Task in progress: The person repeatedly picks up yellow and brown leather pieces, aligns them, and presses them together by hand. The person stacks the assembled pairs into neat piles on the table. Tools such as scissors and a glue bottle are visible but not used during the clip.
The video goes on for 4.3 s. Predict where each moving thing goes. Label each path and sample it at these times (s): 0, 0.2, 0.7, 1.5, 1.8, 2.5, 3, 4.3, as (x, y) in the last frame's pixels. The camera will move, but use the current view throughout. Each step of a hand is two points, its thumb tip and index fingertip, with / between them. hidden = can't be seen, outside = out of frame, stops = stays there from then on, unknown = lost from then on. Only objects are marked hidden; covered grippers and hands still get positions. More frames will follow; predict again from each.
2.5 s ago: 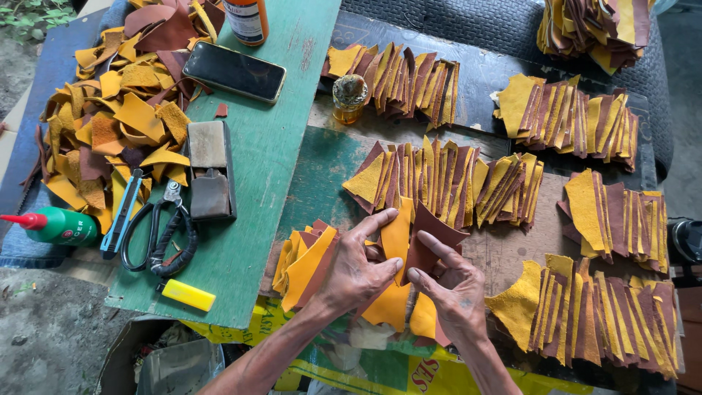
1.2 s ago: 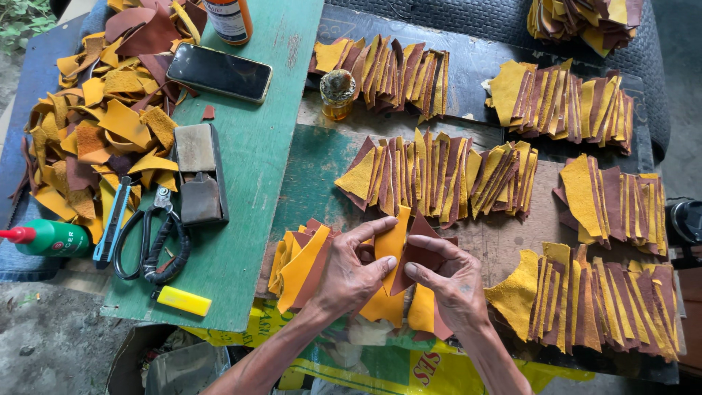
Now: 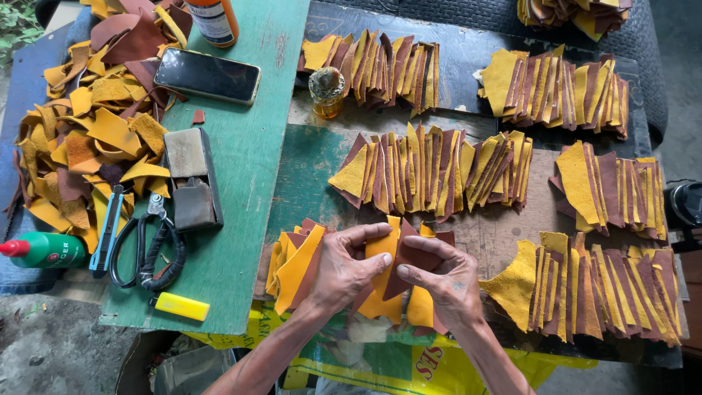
yellow leather piece: (381, 258) (380, 259) (380, 258) (382, 276) (379, 278) (380, 280) (379, 283) (382, 289)
brown leather piece: (411, 257) (411, 257) (404, 268) (413, 275) (411, 273) (408, 275) (404, 284) (408, 293)

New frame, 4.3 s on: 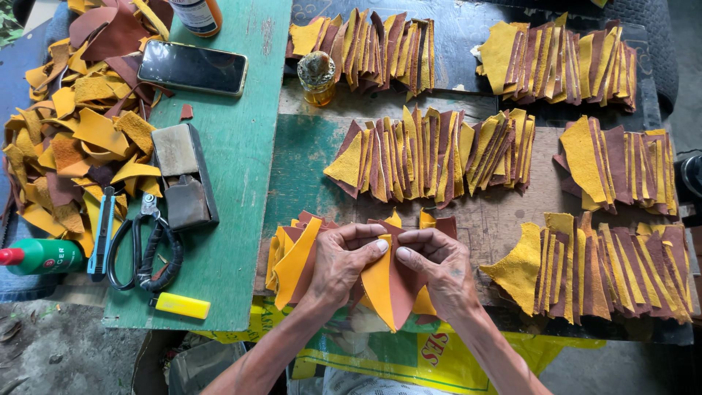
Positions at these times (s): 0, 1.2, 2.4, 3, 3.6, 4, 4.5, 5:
yellow leather piece: (377, 281) (376, 286) (375, 295) (375, 288) (372, 286) (374, 290) (375, 286) (378, 278)
brown leather piece: (405, 283) (403, 286) (400, 289) (405, 290) (399, 288) (399, 291) (401, 286) (409, 264)
left hand: (383, 245)/(383, 232) (384, 244)/(386, 236) (383, 248)/(389, 233) (385, 256)/(391, 232) (384, 254)/(390, 235) (386, 255)/(392, 238) (387, 254)/(391, 233) (386, 245)/(381, 216)
right hand: (402, 253)/(402, 239) (399, 258)/(399, 243) (399, 262)/(395, 250) (399, 259)/(404, 234) (397, 264)/(398, 228) (394, 265)/(400, 221) (396, 267)/(401, 221) (395, 268)/(406, 218)

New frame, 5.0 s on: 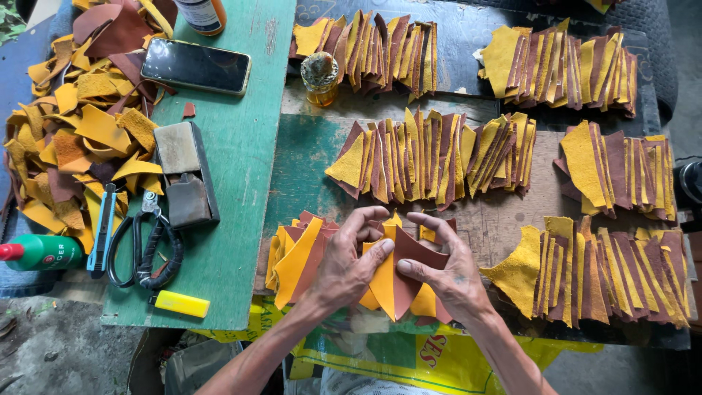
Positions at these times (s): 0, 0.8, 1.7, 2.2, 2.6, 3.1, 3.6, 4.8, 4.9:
yellow leather piece: (382, 276) (384, 276) (373, 263) (338, 286) (262, 272) (254, 257) (255, 240) (237, 259) (237, 259)
brown leather piece: (412, 263) (415, 265) (408, 263) (383, 280) (293, 273) (282, 250) (281, 236) (269, 252) (269, 252)
yellow leather piece: (347, 165) (347, 165) (347, 165) (347, 165) (347, 165) (347, 165) (347, 165) (359, 156) (357, 155)
left hand: (390, 244)/(386, 214) (390, 256)/(391, 223) (390, 259)/(381, 225) (373, 283)/(363, 247) (284, 260)/(279, 234) (295, 280)/(275, 238) (286, 264)/(269, 230) (351, 204)/(352, 171) (350, 197)/(350, 175)
right hand: (399, 267)/(410, 217) (401, 264)/(415, 219) (397, 268)/(413, 218) (378, 284)/(390, 241) (341, 289)/(338, 263) (311, 292)/(299, 251) (297, 289)/(293, 246) (379, 172)/(365, 142) (380, 174)/(367, 143)

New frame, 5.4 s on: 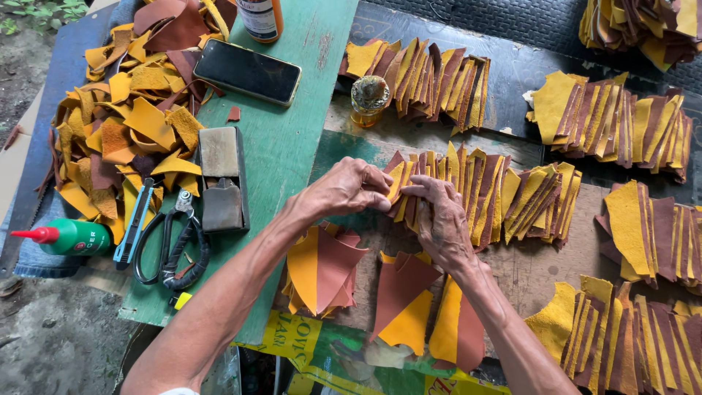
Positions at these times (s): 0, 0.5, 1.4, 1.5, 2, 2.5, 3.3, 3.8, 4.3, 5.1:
yellow leather piece: (394, 183) (385, 193) hidden hidden hidden (415, 286) (419, 262) stops
brown leather piece: (392, 166) (386, 172) (371, 226) (384, 241) (417, 303) (444, 301) (462, 263) (452, 267) (447, 270) (448, 271)
left hand: (385, 203)/(390, 189) (383, 169)/(379, 170) (369, 223)/(371, 194) (380, 239)/(384, 213) (406, 290)/(417, 277) (409, 276)/(412, 273) (413, 281)/(420, 245) (415, 290)/(424, 239) (412, 296)/(423, 241) (409, 298)/(423, 239)
right hand: (424, 204)/(411, 182) (419, 204)/(405, 187) (416, 193)/(406, 182) (425, 205)/(420, 186) (426, 298)/(428, 265) (445, 298)/(455, 295) (452, 291)/(458, 269) (441, 294)/(447, 275) (434, 297)/(443, 276) (428, 299)/(435, 271)

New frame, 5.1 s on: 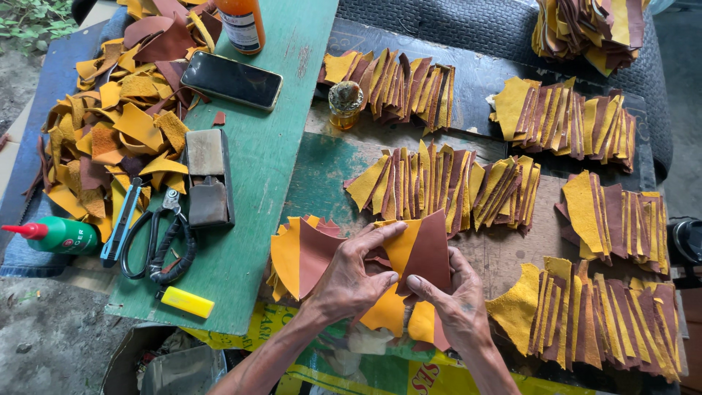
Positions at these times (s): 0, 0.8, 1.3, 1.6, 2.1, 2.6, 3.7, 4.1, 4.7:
left hand: (394, 276)/(404, 222) (394, 274)/(397, 218) (394, 274)/(396, 216) (395, 272)/(396, 217) (399, 271)/(391, 213) (397, 273)/(387, 213) (402, 271)/(393, 219) (404, 269)/(403, 220) (405, 265)/(401, 223)
right hand: (411, 278)/(418, 254) (415, 276)/(429, 243) (414, 277)/(429, 243) (415, 276)/(428, 242) (413, 275)/(429, 244) (409, 276)/(424, 243) (407, 278)/(422, 240) (421, 271)/(431, 240) (423, 273)/(428, 245)

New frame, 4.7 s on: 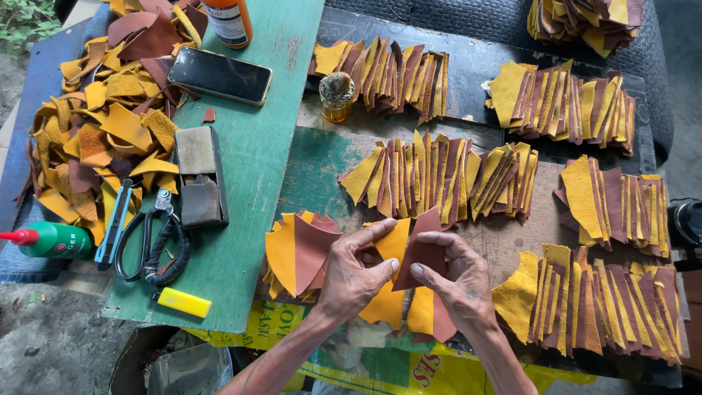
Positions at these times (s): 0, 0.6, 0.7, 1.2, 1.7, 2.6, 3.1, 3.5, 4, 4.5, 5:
yellow leather piece: (393, 244) (393, 246) (394, 246) (393, 249) (390, 255) (388, 270) (388, 282) stops
brown leather piece: (422, 252) (420, 255) (421, 255) (418, 259) (416, 270) (413, 281) (411, 290) stops
left hand: (396, 261)/(391, 220) (398, 259)/(394, 225) (399, 257)/(393, 226) (400, 260)/(396, 229) (402, 260)/(401, 240) (403, 256)/(404, 244) (403, 261)/(408, 250) (401, 260)/(402, 253) (401, 257)/(399, 254) stops

